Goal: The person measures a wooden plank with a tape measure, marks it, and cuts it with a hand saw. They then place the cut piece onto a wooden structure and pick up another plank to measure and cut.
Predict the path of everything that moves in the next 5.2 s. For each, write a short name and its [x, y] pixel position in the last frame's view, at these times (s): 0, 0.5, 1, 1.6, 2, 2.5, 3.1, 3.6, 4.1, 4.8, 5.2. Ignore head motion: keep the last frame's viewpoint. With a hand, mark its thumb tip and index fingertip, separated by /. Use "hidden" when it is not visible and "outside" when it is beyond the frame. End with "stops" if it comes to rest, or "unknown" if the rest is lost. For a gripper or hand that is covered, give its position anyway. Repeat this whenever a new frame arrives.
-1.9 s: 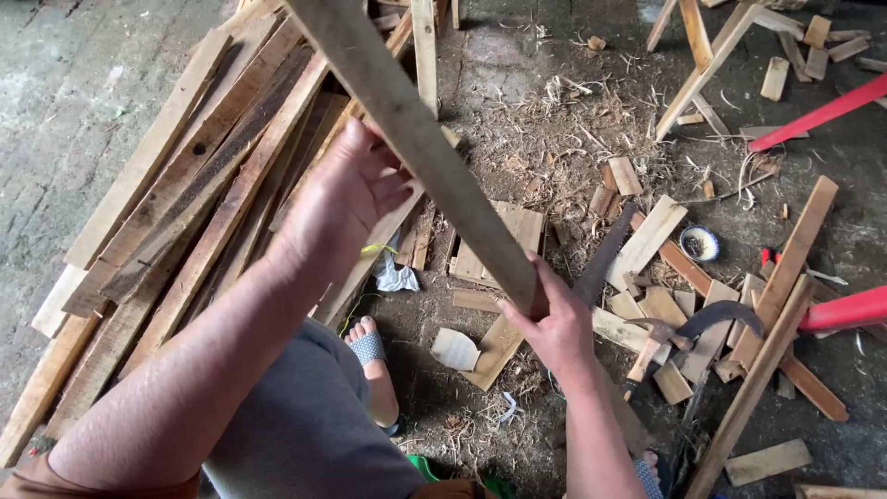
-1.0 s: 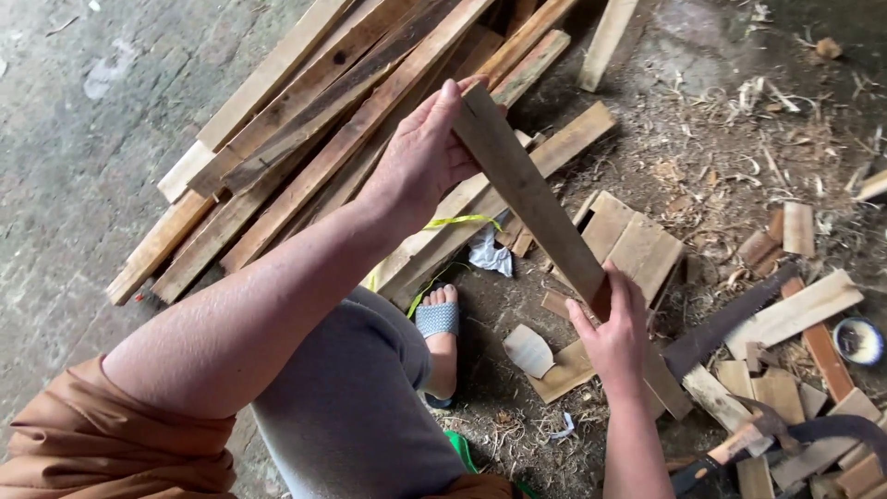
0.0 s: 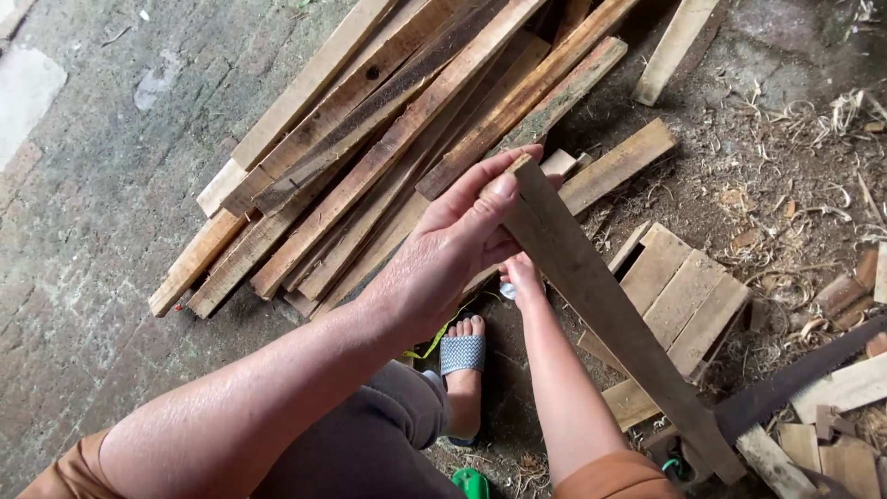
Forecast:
long brown wooden plank: [617, 319] [647, 406] outside [642, 425] [632, 409] [653, 476] [656, 392] [658, 364] [624, 333] [617, 314] [599, 298]
yellow tape measure: [437, 337] [477, 476] outside outside outside outside [684, 441] [677, 418] [661, 396] [658, 363] [577, 297]
left hand: [501, 187]/[535, 158] [488, 200]/[547, 153] [562, 234]/[639, 156] [623, 321]/[663, 202] [626, 330]/[657, 214] [578, 270]/[602, 188] [566, 239]/[595, 192] [560, 224]/[583, 178] [538, 181]/[548, 126] [549, 162]/[565, 129] [510, 127]/[523, 122]
right hand: [507, 261]/[505, 262] [545, 406]/[555, 398] outside [640, 332]/[647, 304] [626, 315]/[637, 292] [684, 395]/[676, 377] [703, 451]/[699, 439] [694, 442]/[693, 437] [713, 470]/[708, 462] outside outside

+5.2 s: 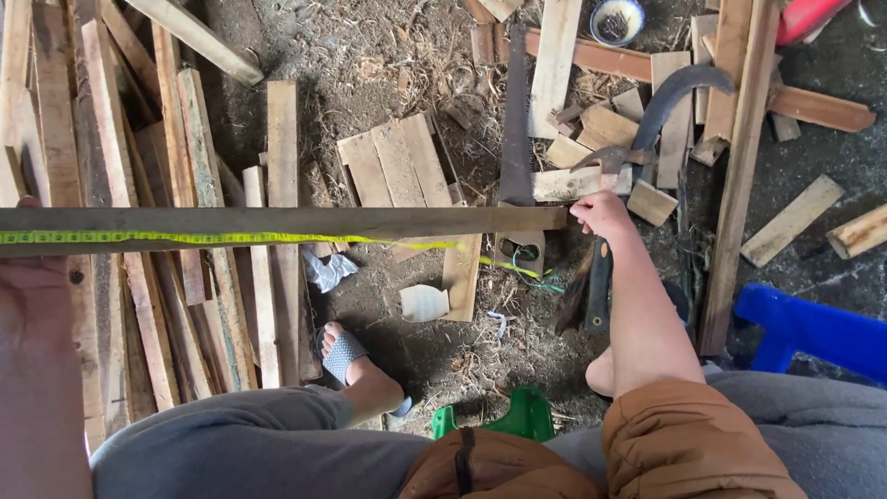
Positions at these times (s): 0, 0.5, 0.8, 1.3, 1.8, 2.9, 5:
long brown wooden plank: [284, 225] [261, 221] [235, 249] [183, 302] [160, 316] [96, 322] [241, 299]
yellow tape measure: [284, 237] [262, 252] [225, 278] [190, 295] [157, 327] [89, 328] [241, 302]
right hand: [577, 213]/[577, 220] [489, 282]/[488, 274] [495, 229]/[491, 226] [491, 175]/[486, 171] [465, 204]/[457, 199] [312, 264]/[300, 256] [494, 214]/[494, 202]

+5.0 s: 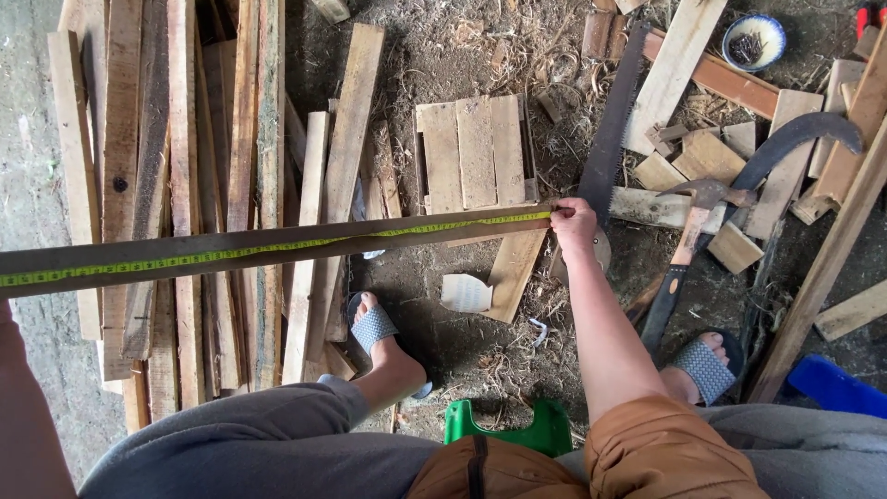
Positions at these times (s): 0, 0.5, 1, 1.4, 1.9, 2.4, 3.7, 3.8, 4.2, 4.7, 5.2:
long brown wooden plank: [284, 244] [285, 247] [252, 240] [192, 236] [191, 239] [113, 265] outside outside outside outside outside
yellow tape measure: [284, 247] [285, 251] [253, 247] [205, 245] [199, 254] [158, 269] [96, 454] outside outside outside outside
right hand: [557, 214]/[560, 201] [555, 215]/[560, 204] [556, 210]/[550, 201] [537, 206]/[540, 197] [541, 224]/[545, 225] [345, 298]/[346, 239] unknown

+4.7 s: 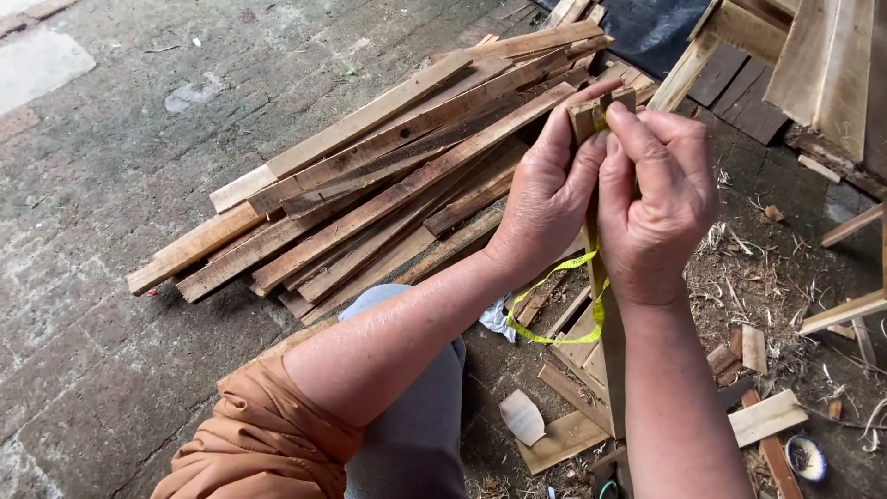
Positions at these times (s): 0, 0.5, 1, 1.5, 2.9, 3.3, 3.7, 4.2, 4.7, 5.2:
long brown wooden plank: [601, 277] [608, 282] [615, 272] [623, 315] [633, 275] [626, 272] [624, 266] [591, 254] [579, 257] [581, 257]
yellow tape measure: [529, 333] [532, 339] [552, 342] [599, 270] [607, 257] [589, 242] [574, 226] [567, 224] [550, 221] [554, 218]
left hand: [610, 144]/[614, 84] [614, 150]/[619, 84] [609, 139]/[618, 80] [593, 130]/[599, 79] [578, 117]/[593, 88] [572, 112]/[588, 86] [572, 117]/[585, 84] [571, 121]/[592, 88] [534, 113]/[542, 75] [542, 111]/[547, 72]
right hand: [612, 134]/[610, 112] [632, 154]/[609, 117] [629, 167]/[606, 116] [589, 231]/[587, 189] [656, 399]/[657, 400] [622, 376]/[634, 369] [607, 358]/[611, 356] [600, 354]/[624, 347] [595, 351]/[589, 340] [596, 351]/[596, 337]

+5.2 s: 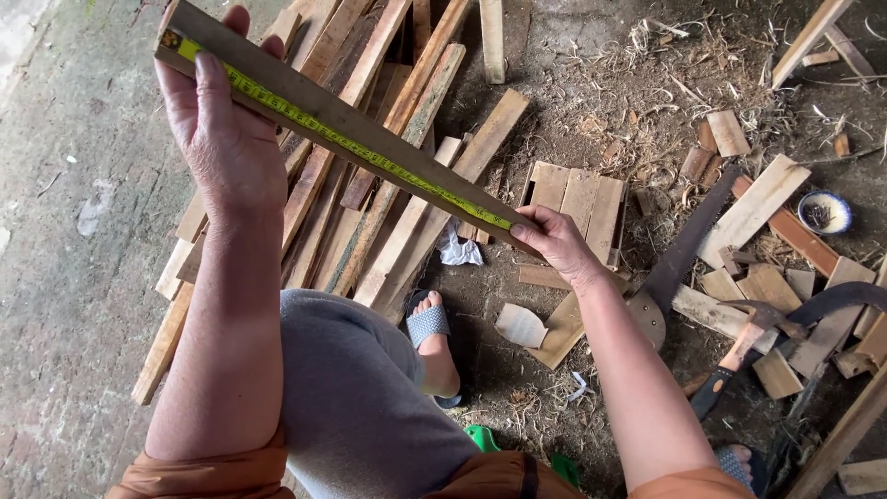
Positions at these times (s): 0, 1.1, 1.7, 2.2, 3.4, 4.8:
long brown wooden plank: [409, 166] [555, 213] [516, 211] [505, 208] [506, 217] [507, 218]
yellow tape measure: [353, 147] [479, 178] [465, 180] [473, 187] [512, 192] [478, 195]
left hand: [204, 66]/[181, 19] [350, 94]/[348, 78] [361, 100]/[350, 82] [371, 105]/[364, 86] [362, 110]/[355, 93] [365, 110]/[356, 91]
right hand: [512, 234]/[507, 219] [619, 261]/[616, 233] [570, 259]/[575, 255] [575, 258]/[576, 253] [679, 237]/[692, 224] [602, 273]/[613, 263]

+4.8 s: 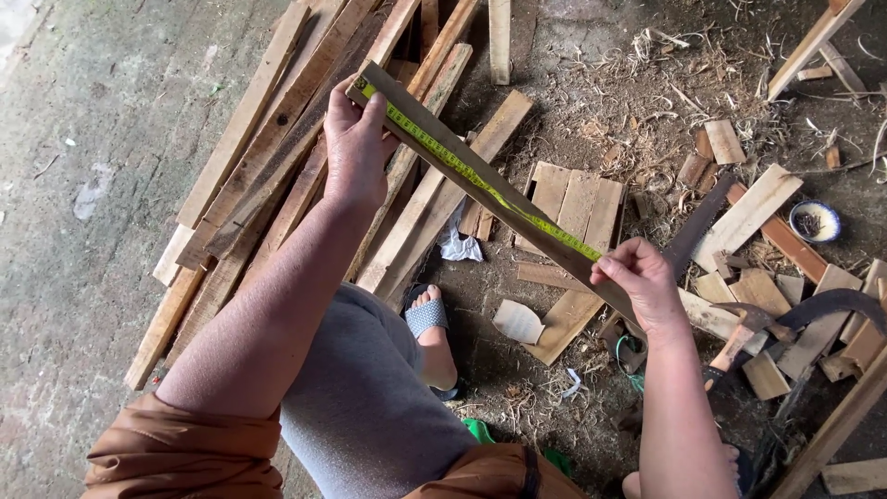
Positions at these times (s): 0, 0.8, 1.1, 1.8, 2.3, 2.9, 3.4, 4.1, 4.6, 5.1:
long brown wooden plank: [513, 211] [512, 183] [523, 188] [527, 194] [524, 194] [519, 199] [521, 200] [534, 205] [534, 203] [530, 198]
yellow tape measure: [485, 187] [475, 143] [510, 164] [538, 168] [518, 164] [510, 173] [505, 169] [493, 166] [490, 163] [482, 164]
left hand: [379, 98]/[370, 80] [409, 73]/[405, 49] [407, 71]/[402, 51] [404, 78]/[397, 56] [401, 78]/[394, 56] [397, 78]/[390, 58] [396, 82]/[389, 63] [402, 79]/[398, 63] [405, 75]/[405, 54] [395, 74]/[395, 62]
right hand: [602, 269]/[614, 259] [548, 189]/[557, 194] [626, 234]/[639, 208] [699, 259]/[699, 252] [640, 237]/[642, 226] [637, 253]/[630, 249] [637, 261]/[641, 267] [605, 254]/[603, 254] [591, 255]/[593, 250] [584, 268]/[581, 259]

